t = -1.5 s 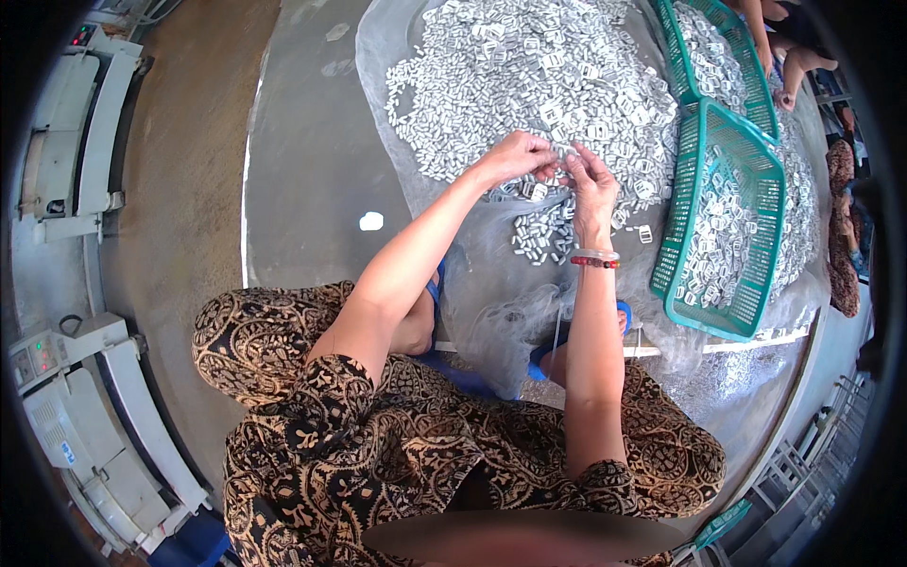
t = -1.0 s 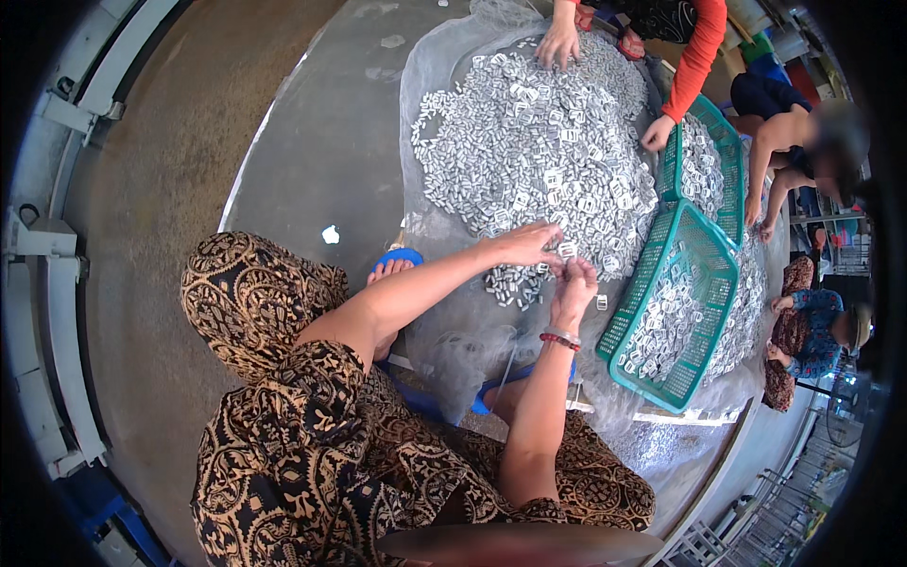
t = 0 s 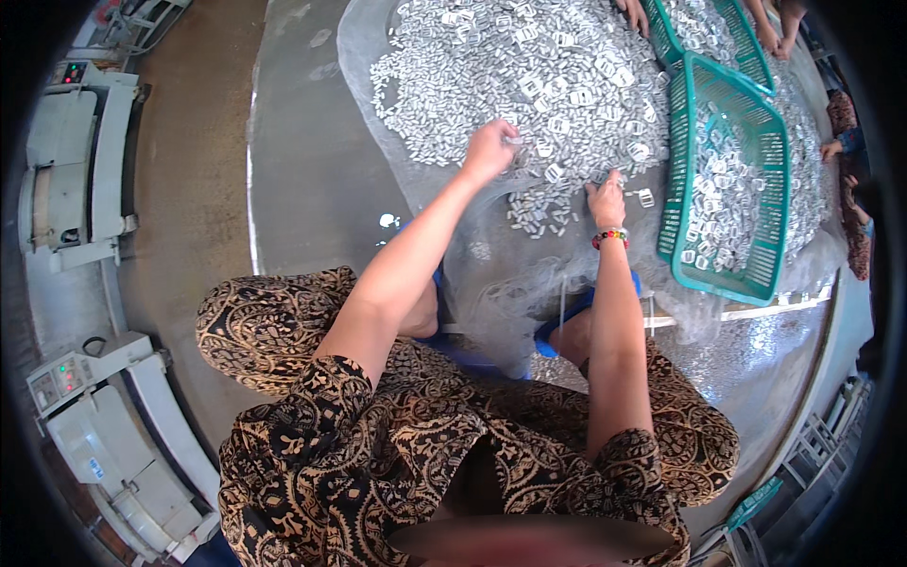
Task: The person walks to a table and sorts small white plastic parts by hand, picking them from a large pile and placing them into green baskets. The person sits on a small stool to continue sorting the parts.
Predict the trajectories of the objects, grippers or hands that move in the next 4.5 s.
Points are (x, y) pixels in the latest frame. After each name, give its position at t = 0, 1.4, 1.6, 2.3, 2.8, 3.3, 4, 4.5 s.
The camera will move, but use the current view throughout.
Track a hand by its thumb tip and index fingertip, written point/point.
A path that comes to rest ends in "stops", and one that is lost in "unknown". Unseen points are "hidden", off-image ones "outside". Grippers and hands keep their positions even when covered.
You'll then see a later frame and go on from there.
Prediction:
small white buckle: (510, 139) (393, 193) (422, 185) (595, 171) (604, 136) (676, 256) (625, 352) (618, 308)
left hand: (509, 141)/(511, 137) (395, 195)/(392, 191) (427, 186)/(419, 183) (594, 187)/(578, 186) (597, 140)/(577, 172) (665, 253)/(647, 272) (628, 336)/(593, 366) (610, 315)/(576, 344)
right hand: (584, 183)/(609, 171) (525, 193)/(512, 187) (529, 193)/(522, 173) (612, 172)/(599, 164) (617, 146)/(617, 143) (683, 265)/(691, 255) (630, 311)/(636, 303) (622, 347)/(616, 283)

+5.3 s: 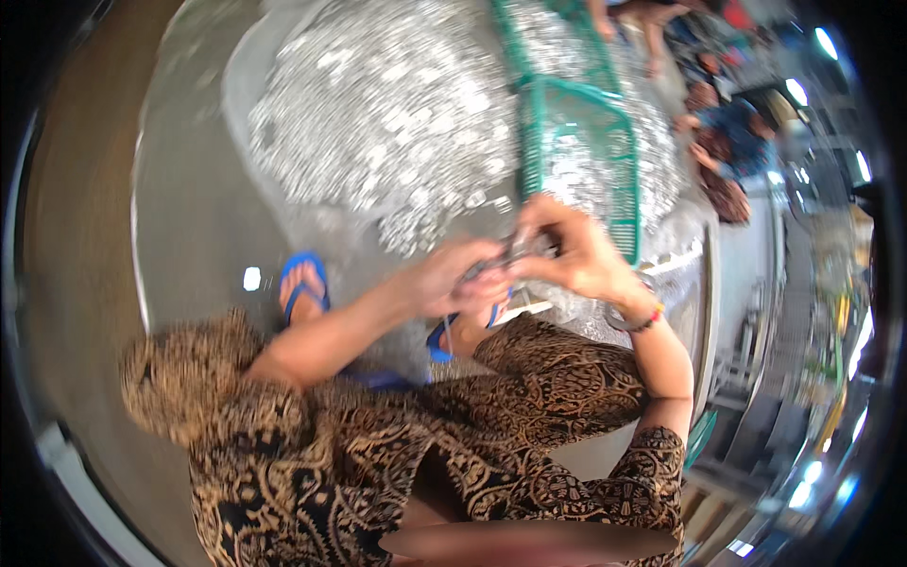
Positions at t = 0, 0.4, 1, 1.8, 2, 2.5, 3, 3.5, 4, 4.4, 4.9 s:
small white buckle: (507, 255) (544, 211) (607, 177) (551, 218) (496, 244) (425, 254) (442, 185) (465, 164) (481, 145) (498, 168) (494, 184)
left hand: (499, 245)/(494, 277) (522, 198)/(518, 238) (626, 154)/(613, 163) (556, 213)/(552, 210) (500, 244)/(496, 239) (424, 268)/(432, 259) (443, 199)/(435, 188) (466, 175)/(467, 164) (473, 166)/(481, 154) (505, 180)/(488, 175) (505, 184)/(494, 189)
right hand: (508, 275)/(522, 237) (557, 241)/(552, 190) (649, 167)/(645, 168) (690, 264)/(704, 269) (685, 266)/(698, 267) (651, 260)/(647, 259) (691, 271)/(693, 266) (675, 270)/(667, 270) (670, 269)/(659, 267) (667, 277)/(654, 266) (687, 264)/(667, 262)

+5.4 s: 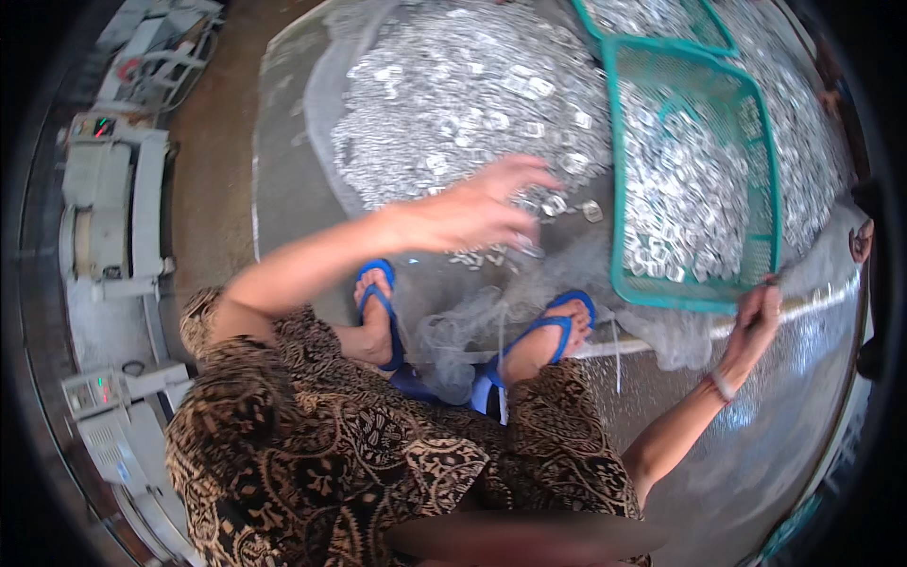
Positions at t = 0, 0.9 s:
small white buckle: (527, 247) (390, 274)
dark metal pliers: (767, 288) (415, 296)
left hand: (527, 251)/(520, 243) (385, 300)/(406, 262)
right hand: (774, 284)/(765, 273) (445, 262)/(457, 234)

